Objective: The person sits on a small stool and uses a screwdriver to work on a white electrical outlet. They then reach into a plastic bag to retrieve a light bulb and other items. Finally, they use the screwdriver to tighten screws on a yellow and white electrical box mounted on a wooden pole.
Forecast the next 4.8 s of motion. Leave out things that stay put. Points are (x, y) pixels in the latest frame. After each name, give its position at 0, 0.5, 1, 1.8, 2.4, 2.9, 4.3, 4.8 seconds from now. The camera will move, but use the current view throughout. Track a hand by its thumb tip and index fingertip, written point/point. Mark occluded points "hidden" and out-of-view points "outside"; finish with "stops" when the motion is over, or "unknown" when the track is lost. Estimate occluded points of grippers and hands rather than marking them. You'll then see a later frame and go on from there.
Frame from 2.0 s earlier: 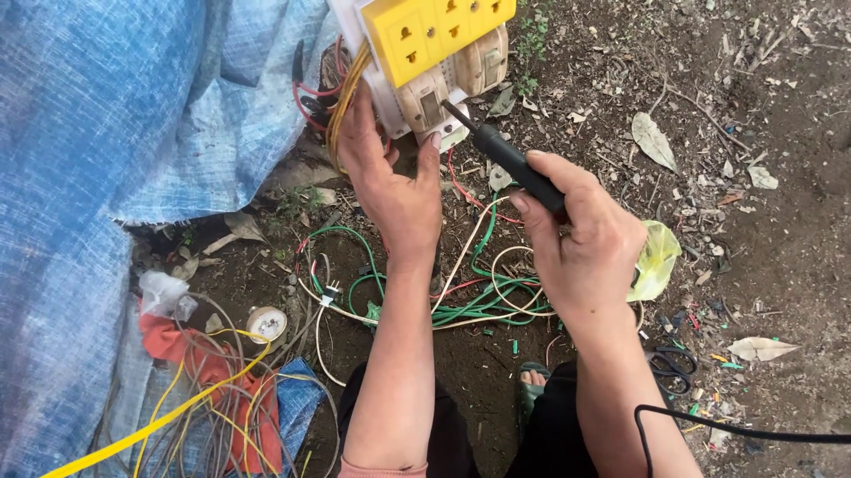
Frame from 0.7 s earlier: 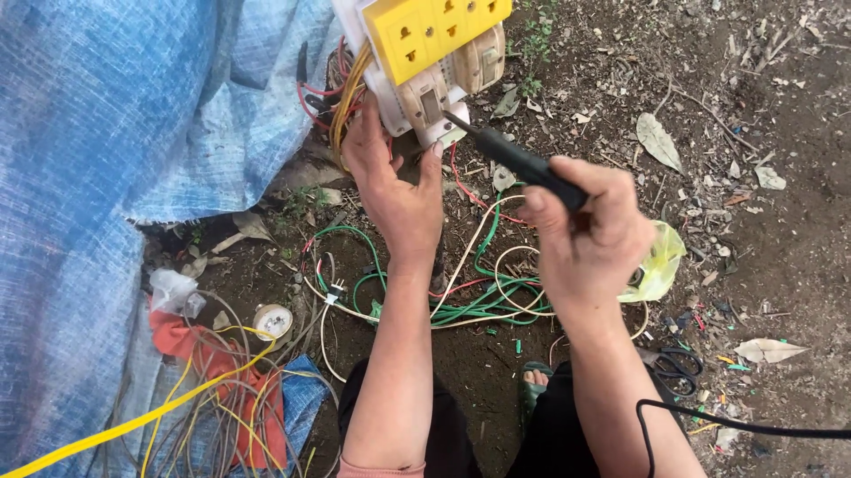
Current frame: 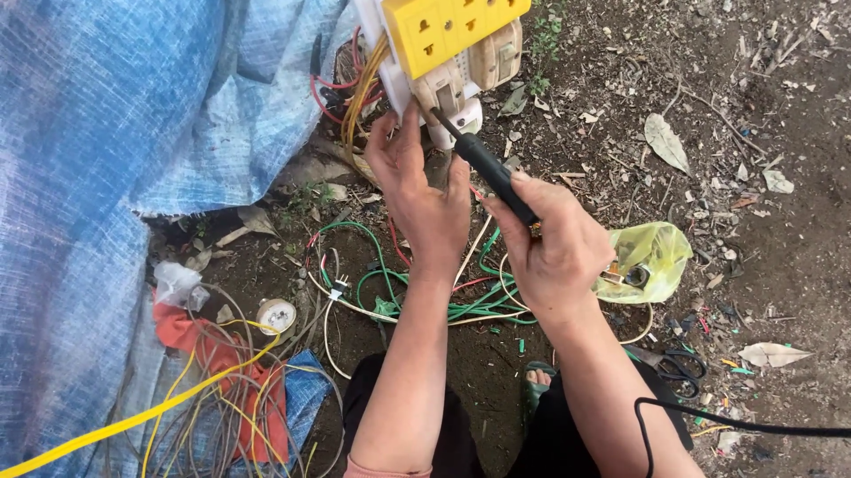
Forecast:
black-handled screwdriver: (488, 169) (481, 167) (489, 172) (732, 175) (741, 217) (760, 250) (610, 287) (581, 313)
yellow plastic bag: (648, 262) (648, 262) (648, 262) (648, 262) (648, 262) (648, 262) (625, 263) (612, 276)
left hand: (456, 157)/(413, 101) (459, 165)/(416, 102) (461, 161)/(416, 101) (448, 402)/(433, 381) (410, 421)/(413, 421) (414, 441)/(422, 432) (410, 440)/(408, 423) (411, 457)/(409, 432)
right hand: (492, 197)/(514, 182) (492, 201)/(501, 185) (494, 199)/(517, 174) (745, 198)/(753, 176) (704, 251)/(743, 214) (701, 222)/(707, 218) (608, 305)/(606, 275) (597, 325)/(581, 306)

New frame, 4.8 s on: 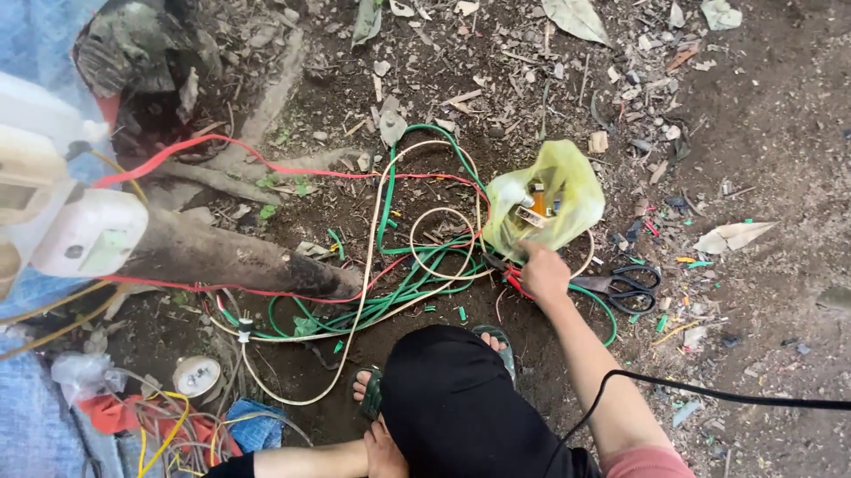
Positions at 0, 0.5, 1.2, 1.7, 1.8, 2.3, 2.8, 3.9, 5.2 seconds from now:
black-handled screwdriver: (519, 255) (519, 234) (555, 234) (557, 225) (545, 223) (534, 239) (536, 210) (508, 225) (540, 235)
right hand: (537, 264)/(518, 247) (524, 245)/(525, 227) (552, 240)/(551, 225) (549, 227)/(556, 231) (533, 227)/(550, 239) (523, 238)/(533, 231) (536, 214)/(536, 198) (489, 234)/(517, 200) (539, 238)/(540, 228)

